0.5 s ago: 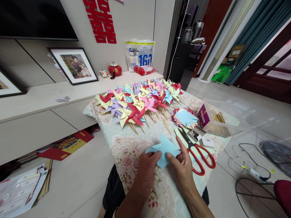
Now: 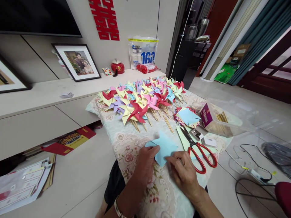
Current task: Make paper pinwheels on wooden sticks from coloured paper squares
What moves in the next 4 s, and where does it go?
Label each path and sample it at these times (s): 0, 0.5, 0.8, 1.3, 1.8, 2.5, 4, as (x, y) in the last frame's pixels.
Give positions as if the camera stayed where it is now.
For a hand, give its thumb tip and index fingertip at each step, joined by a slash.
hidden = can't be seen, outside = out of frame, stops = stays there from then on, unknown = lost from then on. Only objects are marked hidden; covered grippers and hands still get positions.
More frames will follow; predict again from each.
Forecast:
light blue paper square: (163, 148) (163, 148) (163, 148) (163, 149) (162, 149) (162, 150) (164, 164)
left hand: (162, 147)/(161, 150) (164, 149)/(161, 153) (165, 149)/(163, 154) (165, 151)/(164, 154) (165, 151)/(163, 155) (164, 152)/(162, 155) (159, 163)/(157, 162)
right hand: (175, 162)/(166, 159) (170, 160)/(166, 162) (170, 154)/(169, 161) (170, 152)/(170, 159) (170, 152)/(169, 159) (168, 153)/(169, 160) (167, 161)/(159, 135)

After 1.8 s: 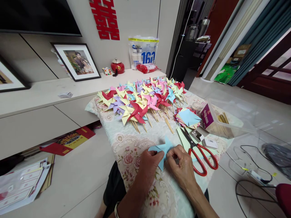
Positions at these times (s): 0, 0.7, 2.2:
light blue paper square: (163, 151) (163, 152) (164, 166)
left hand: (165, 153)/(164, 157) (164, 154)/(163, 157) (159, 165)/(157, 164)
right hand: (170, 154)/(170, 161) (169, 155)/(169, 162) (168, 163)/(159, 136)

